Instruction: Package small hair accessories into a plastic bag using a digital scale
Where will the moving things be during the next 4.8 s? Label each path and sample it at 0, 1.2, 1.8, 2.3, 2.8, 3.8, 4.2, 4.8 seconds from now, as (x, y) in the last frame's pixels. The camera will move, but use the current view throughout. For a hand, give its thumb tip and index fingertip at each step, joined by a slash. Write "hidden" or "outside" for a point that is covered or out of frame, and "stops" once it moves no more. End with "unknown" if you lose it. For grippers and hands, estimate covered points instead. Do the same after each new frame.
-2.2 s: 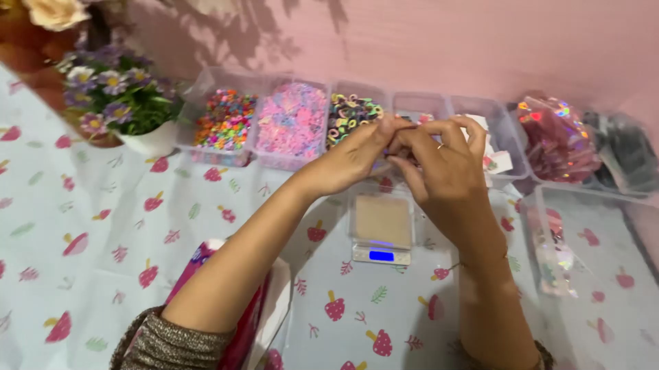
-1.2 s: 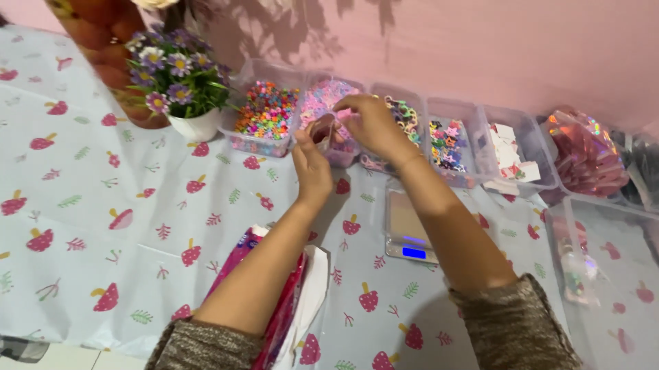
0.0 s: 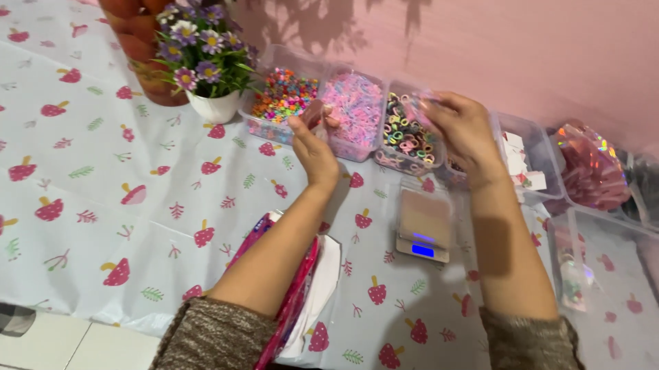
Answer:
small pink plastic pouch: (314, 116) (339, 125) (341, 126) stops
bunch of pink and pastel elastic hair bands: (417, 111) (434, 201) (428, 218) stops
left hand: (291, 120)/(332, 112) (315, 123)/(353, 118) (317, 121)/(355, 118) (320, 124)/(357, 123) stops
right hand: (419, 103)/(423, 93) (465, 189)/(456, 184) (469, 195)/(460, 180) (465, 196)/(459, 184) (461, 197)/(455, 187) (452, 198)/(454, 201) (442, 205)/(445, 204) (451, 214)/(437, 202)

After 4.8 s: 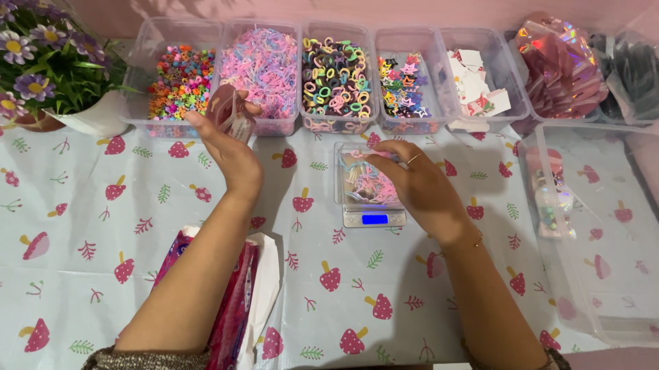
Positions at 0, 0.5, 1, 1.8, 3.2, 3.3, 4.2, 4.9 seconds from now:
small pink plastic pouch: (230, 112) (229, 113) (229, 112) (233, 113) (218, 107) stops
right hand: (390, 174)/(370, 165) (382, 170)/(372, 158) (379, 164)/(375, 157) (360, 136)/(359, 133) (382, 233)/(384, 233) (377, 211)/(376, 210) (314, 87)/(306, 76) (390, 168)/(382, 166)

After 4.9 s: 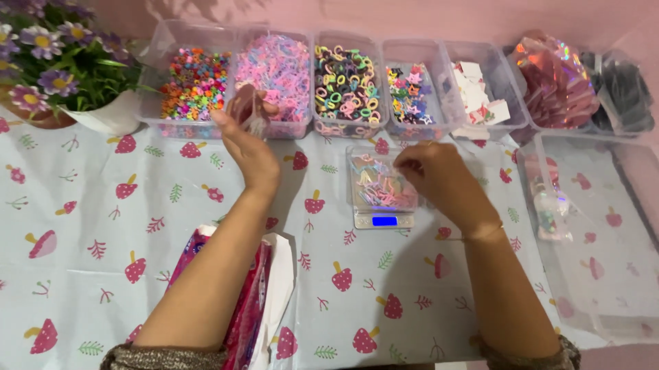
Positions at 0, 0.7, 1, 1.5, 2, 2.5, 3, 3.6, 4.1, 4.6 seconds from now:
left hand: (216, 118)/(265, 99) (216, 118)/(267, 95) (215, 117)/(265, 94) (213, 117)/(263, 96) (213, 117)/(261, 96) (213, 117)/(261, 97) (212, 119)/(261, 97) (211, 119)/(261, 97) (223, 115)/(248, 89) (215, 117)/(264, 95)
right hand: (403, 172)/(395, 171) (415, 161)/(408, 156) (414, 159)/(405, 156) (413, 154)/(402, 155) (416, 152)/(406, 153) (420, 149)/(407, 148) (413, 152)/(405, 155) (280, 65)/(273, 62) (373, 187)/(359, 162) (389, 165)/(380, 166)

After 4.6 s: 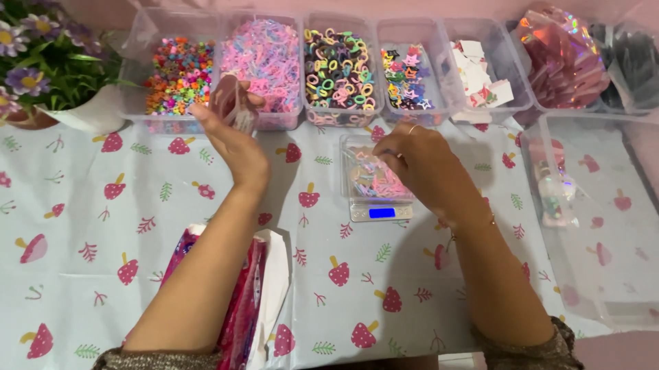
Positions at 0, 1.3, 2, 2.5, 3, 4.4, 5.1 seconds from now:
right hand: (385, 154)/(376, 156) (407, 139)/(398, 139) (407, 139)/(396, 131) (411, 137)/(398, 130) (406, 136)/(397, 130) (409, 139)/(401, 136) (415, 134)/(405, 131)

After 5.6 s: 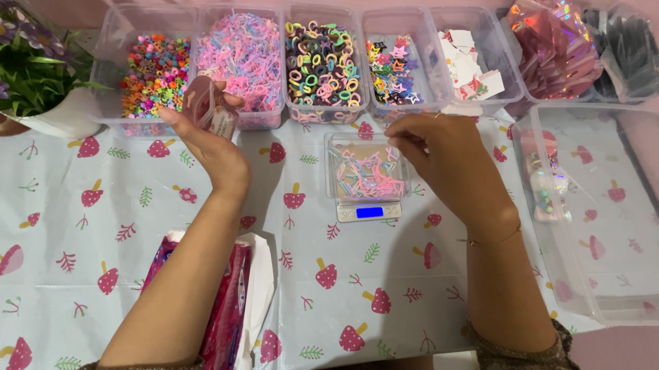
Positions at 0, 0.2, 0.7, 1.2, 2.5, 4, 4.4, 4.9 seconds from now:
left hand: (165, 116)/(222, 87) (164, 116)/(223, 88) (164, 114)/(222, 85) (166, 118)/(198, 87) (155, 119)/(213, 84) (158, 118)/(219, 88) (158, 118)/(219, 89) (157, 116)/(213, 90)
right hand: (395, 138)/(389, 145) (395, 142)/(389, 144) (396, 143)/(389, 149) (242, 71)/(204, 55) (383, 141)/(381, 136) (405, 117)/(401, 125) (408, 117)/(398, 119) (400, 125)/(395, 123)

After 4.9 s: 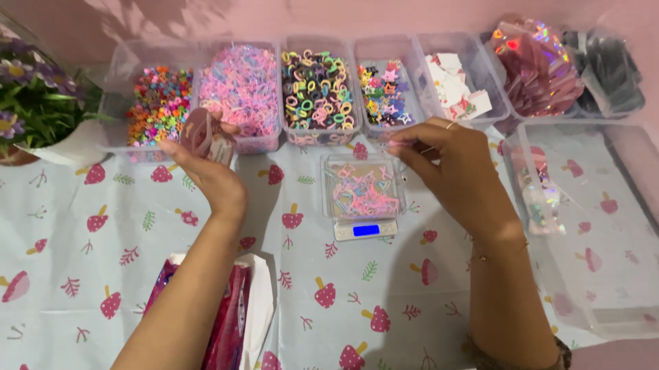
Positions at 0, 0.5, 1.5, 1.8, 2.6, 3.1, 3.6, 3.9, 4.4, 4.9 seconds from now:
small pink plastic pouch: (206, 136) (208, 135) (208, 135) (208, 135) (207, 133) (208, 134) (197, 133) (199, 130) (190, 133) (206, 133)
right hand: (391, 147)/(387, 145) (387, 150)/(387, 151) (387, 152)/(382, 146) (388, 152)/(383, 149) (392, 149)/(384, 141) (390, 152)/(380, 144) (232, 86)/(233, 67) (240, 70)/(238, 68) (254, 92)/(254, 89) (368, 194)/(362, 189)

